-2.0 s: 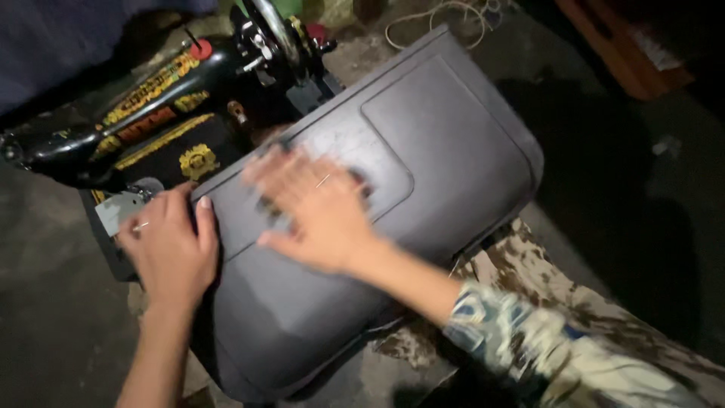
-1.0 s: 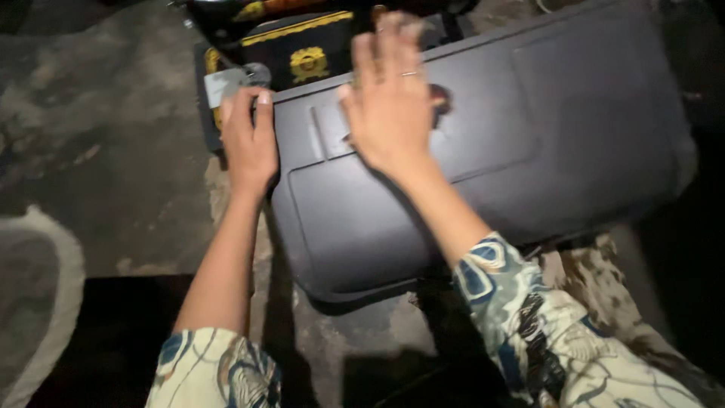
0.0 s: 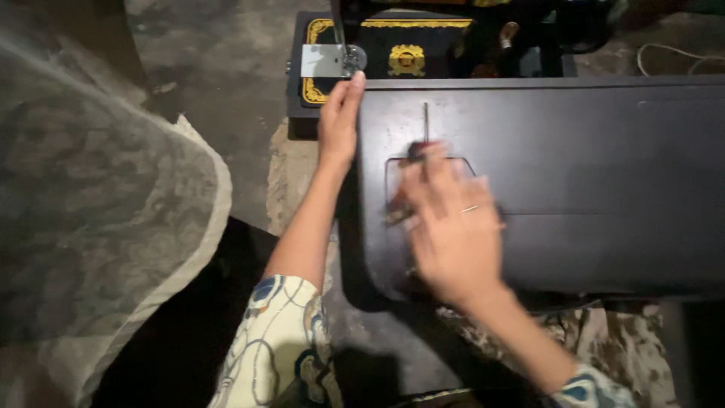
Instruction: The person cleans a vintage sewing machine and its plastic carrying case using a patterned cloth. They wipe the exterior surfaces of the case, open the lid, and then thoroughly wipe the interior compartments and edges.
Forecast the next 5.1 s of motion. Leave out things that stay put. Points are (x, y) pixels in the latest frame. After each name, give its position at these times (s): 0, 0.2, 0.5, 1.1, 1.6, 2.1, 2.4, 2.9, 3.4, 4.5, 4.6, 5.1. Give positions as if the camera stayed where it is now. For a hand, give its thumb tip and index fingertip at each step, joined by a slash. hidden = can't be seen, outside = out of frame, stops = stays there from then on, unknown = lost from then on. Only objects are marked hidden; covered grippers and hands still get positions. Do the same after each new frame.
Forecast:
gray plastic sewing machine cover: (555, 190) (555, 190) (551, 185) (604, 207) (491, 107) (549, 116) (547, 110) (532, 68) (533, 118) (575, 101) (577, 104) (579, 107)
dark cloth with red and yellow stripes: (431, 198) (493, 123) (387, 106) (500, 50) outside outside outside hidden outside outside outside outside
left hand: (358, 82)/(366, 95) (358, 76)/(365, 80) (335, 81)/(360, 79) (373, 31)/(393, 43) outside outside outside outside outside outside outside outside
right hand: (412, 213)/(413, 158) (442, 132)/(472, 75) (335, 128)/(352, 74) (420, 43)/(454, 16) outside outside outside outside outside outside outside outside

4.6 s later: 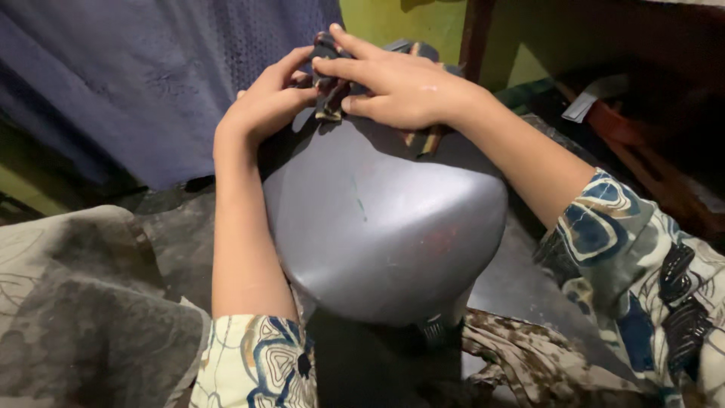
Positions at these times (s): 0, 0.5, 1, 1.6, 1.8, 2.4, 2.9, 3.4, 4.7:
gray plastic sewing machine cover: (385, 202) (385, 203) (446, 198) (443, 195) (427, 179) (367, 183) (416, 156) (432, 187) (423, 257)
dark cloth with red and yellow stripes: (368, 91) (377, 111) (425, 96) (370, 86) (368, 101) (425, 137) (398, 164) (436, 110) (520, 191)
left hand: (321, 94)/(319, 49) (319, 96)/(315, 54) (380, 69)/(341, 38) (295, 44)/(306, 59) (275, 39)/(287, 57) (255, 55)/(259, 66) (263, 47)/(273, 71) (312, 48)/(337, 80) (463, 159)/(450, 165)
right hand: (348, 111)/(314, 61) (351, 136)/(322, 77) (390, 113)/(393, 42) (318, 109)/(298, 50) (326, 145)/(288, 108) (446, 181)/(401, 157) (350, 245)/(277, 170) (399, 151)/(348, 57) (480, 164)/(501, 131)

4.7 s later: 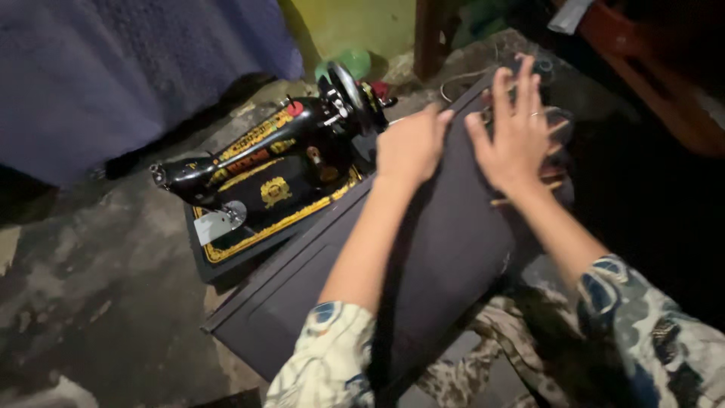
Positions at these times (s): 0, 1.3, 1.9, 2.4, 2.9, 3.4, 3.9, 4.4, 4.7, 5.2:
gray plastic sewing machine cover: (413, 244) (404, 206) (407, 205) (404, 216) (399, 225) (397, 226) (394, 226) (398, 218) (418, 214) (447, 199)
dark cloth with red and yellow stripes: (527, 147) (418, 259) (431, 246) (466, 137) (395, 158) (393, 175) (480, 101) (379, 179) (418, 180) (322, 221)
left hand: (450, 114)/(433, 122) (380, 121)/(360, 149) (385, 117)/(366, 146) (335, 147)/(324, 172) (301, 164)/(295, 189) (305, 163)/(301, 189) (309, 164)/(306, 190) (309, 159)/(306, 184) (340, 151)/(329, 172) (228, 187)/(249, 211)
right hand: (472, 117)/(497, 69) (384, 298)/(370, 267) (389, 286)/(381, 244) (414, 143)/(414, 101) (325, 173)/(327, 157) (345, 173)/(329, 156) (440, 94)/(437, 76) (323, 192)/(335, 163) (370, 183)/(384, 154) (264, 214)/(279, 188)

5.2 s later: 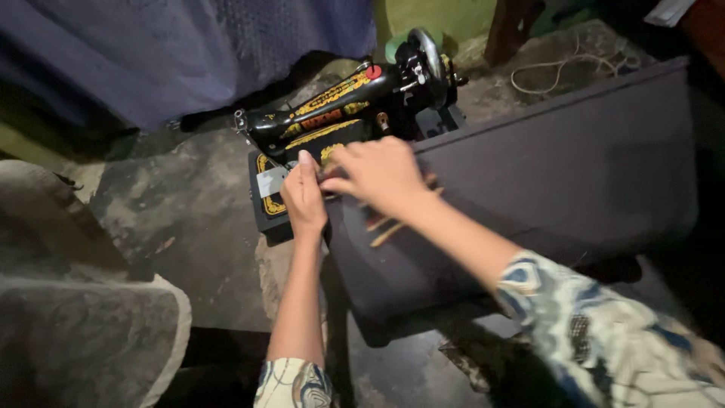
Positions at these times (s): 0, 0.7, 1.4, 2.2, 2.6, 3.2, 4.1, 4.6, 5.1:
gray plastic sewing machine cover: (510, 198) (493, 197) (502, 187) (503, 195) (488, 200) (492, 200) (488, 189) (493, 182) (494, 186)
dark cloth with red and yellow stripes: (383, 202) (529, 147) (450, 167) (431, 220) (504, 204) (497, 211) (413, 155) (567, 137) (439, 238)
right hand: (329, 186)/(346, 163) (483, 127)/(497, 99) (417, 153)/(426, 129) (428, 235)/(409, 205) (476, 219)/(493, 180) (517, 255)/(501, 217) (420, 189)/(422, 160) (516, 168)/(561, 126) (467, 263)/(457, 238)

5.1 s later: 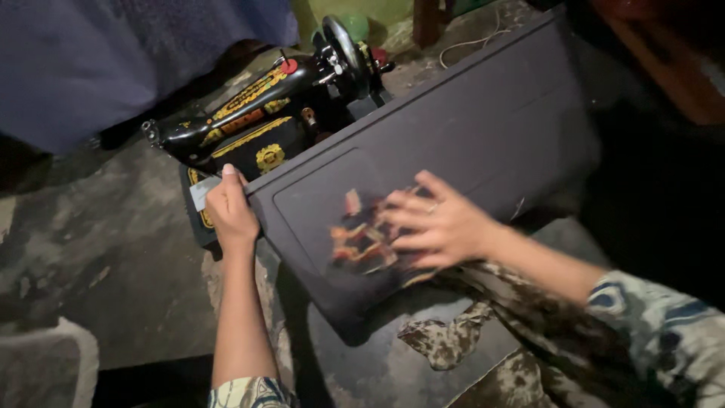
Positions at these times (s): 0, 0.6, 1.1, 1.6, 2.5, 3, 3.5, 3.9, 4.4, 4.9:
gray plastic sewing machine cover: (425, 176) (414, 169) (410, 174) (413, 176) (407, 181) (409, 206) (424, 199) (419, 192) (418, 186) (411, 202)
dark cloth with red and yellow stripes: (376, 236) (352, 183) (532, 97) (412, 206) (404, 207) (458, 149) (416, 177) (413, 217) (412, 236) (390, 217)
left hand: (226, 166)/(246, 193) (319, 168)/(298, 148) (323, 157)/(299, 148) (326, 156)/(303, 157) (327, 148)/(291, 171) (334, 147)/(294, 179) (308, 166)/(280, 196) (298, 159)/(274, 181) (297, 153)/(273, 170) (290, 180)/(282, 172)
right hand: (406, 257)/(394, 233) (352, 214)/(358, 181) (488, 123)/(529, 86) (409, 228)/(418, 177) (393, 236)/(399, 213) (433, 161)/(451, 128) (408, 214)/(401, 164) (474, 296)/(400, 232) (447, 277)/(419, 265) (433, 276)/(418, 259)

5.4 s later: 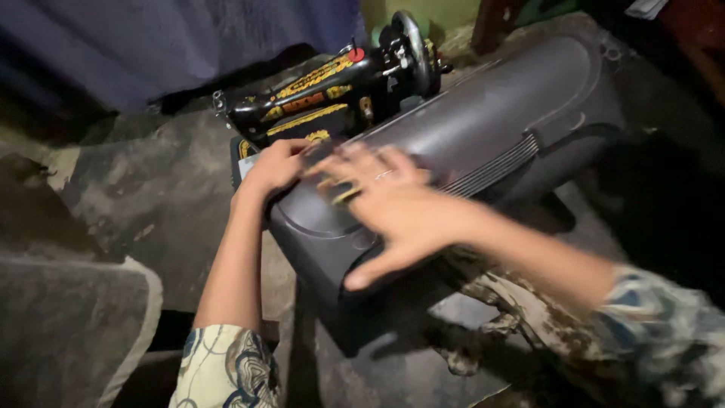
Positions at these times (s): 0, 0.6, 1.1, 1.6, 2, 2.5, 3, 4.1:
gray plastic sewing machine cover: (447, 181) (419, 200) (463, 222) (452, 211) (468, 196) (474, 228) (467, 214) (473, 219)
dark cloth with red and yellow stripes: (357, 181) (565, 94) (495, 155) (471, 134) (498, 203) (522, 272) (481, 193) (348, 261)
left hand: (316, 158)/(318, 150) (282, 183)/(266, 183) (327, 189)/(298, 197) (320, 173)/(286, 184) (306, 182)/(282, 151) (326, 186)/(307, 163) (307, 173)/(296, 161) (328, 176)/(297, 161)
right hand: (360, 278)/(356, 203) (481, 91)/(504, 75) (433, 183)/(446, 153) (433, 176)/(431, 130) (454, 247)/(447, 213) (524, 302)/(486, 289) (457, 215)/(430, 193) (352, 273)/(345, 256)

